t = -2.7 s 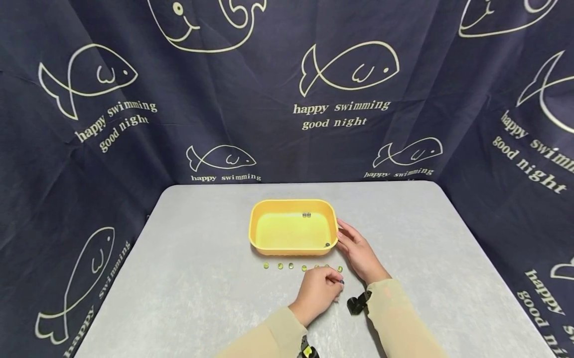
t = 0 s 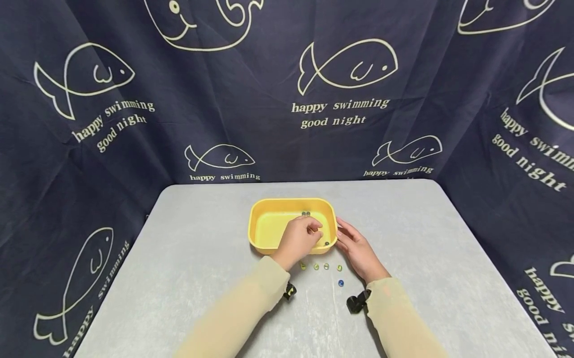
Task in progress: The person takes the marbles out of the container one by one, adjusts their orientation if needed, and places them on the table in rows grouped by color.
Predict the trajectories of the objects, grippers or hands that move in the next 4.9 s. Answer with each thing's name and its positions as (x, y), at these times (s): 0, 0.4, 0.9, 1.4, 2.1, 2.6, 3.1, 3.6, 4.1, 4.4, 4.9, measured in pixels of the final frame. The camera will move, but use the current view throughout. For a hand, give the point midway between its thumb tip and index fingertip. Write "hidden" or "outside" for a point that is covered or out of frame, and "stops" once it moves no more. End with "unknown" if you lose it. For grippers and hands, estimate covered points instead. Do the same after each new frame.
blue glass marble: (326, 244) (326, 244) hidden hidden hidden hidden (329, 237) (327, 262) (331, 277) (329, 278) (328, 280)
left hand: (328, 232) (334, 239) (336, 242) (334, 244) (332, 244) (333, 235) (335, 237) (333, 262) (338, 278) (337, 282) (334, 282)

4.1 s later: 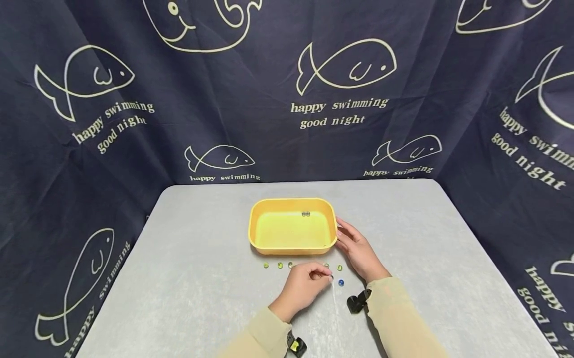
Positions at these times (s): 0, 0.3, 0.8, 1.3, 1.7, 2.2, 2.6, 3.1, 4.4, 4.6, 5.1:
left hand: (338, 278) (337, 281) (334, 282) (334, 283) (336, 283) (338, 282) (336, 257) (318, 217) (309, 216) stops

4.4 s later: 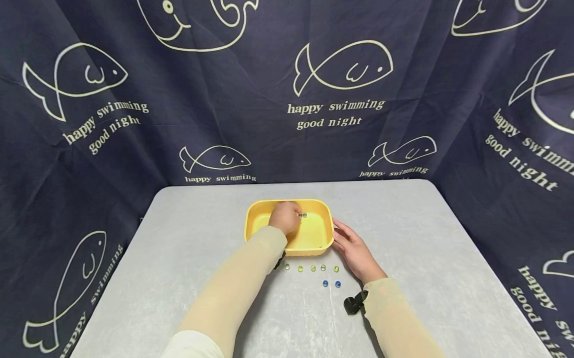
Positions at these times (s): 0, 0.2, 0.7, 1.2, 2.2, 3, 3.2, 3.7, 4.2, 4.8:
blue glass marble: (300, 215) (300, 215) hidden hidden (310, 250) (318, 279) (318, 282) stops
left hand: (305, 217) (306, 217) (304, 221) (310, 218) (316, 252) (323, 281) stops

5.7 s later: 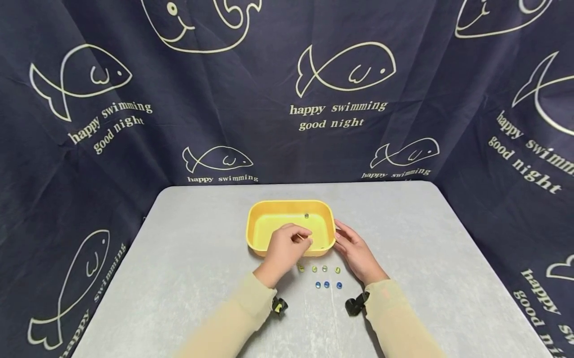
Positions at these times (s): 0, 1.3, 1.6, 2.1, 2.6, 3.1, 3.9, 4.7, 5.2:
blue glass marble: (307, 216) (306, 216) hidden hidden hidden hidden (307, 235) (305, 276) (305, 281)
left hand: (317, 238) (312, 215) (314, 216) (314, 218) (311, 221) (314, 218) (312, 236) (311, 279) (311, 283)

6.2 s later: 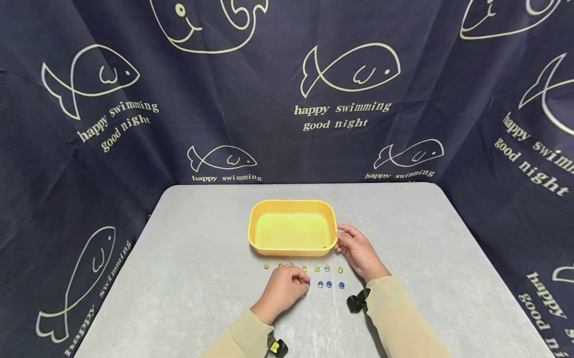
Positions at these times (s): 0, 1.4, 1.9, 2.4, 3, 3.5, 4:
pale blue glass marble: (325, 247) (325, 232) (307, 216) hidden hidden hidden hidden
left hand: (313, 287) (313, 286) (309, 262) (289, 219) stops

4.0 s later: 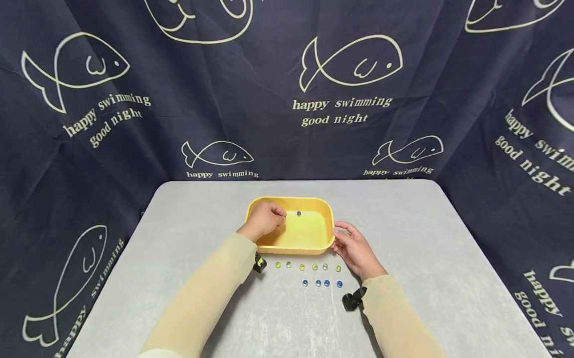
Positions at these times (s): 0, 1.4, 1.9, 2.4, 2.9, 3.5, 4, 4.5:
pale blue glass marble: hidden (288, 269) (292, 277) stops
left hand: (290, 220) (292, 271) (297, 280) (297, 280) (298, 281) (296, 283) (296, 282) (302, 243)

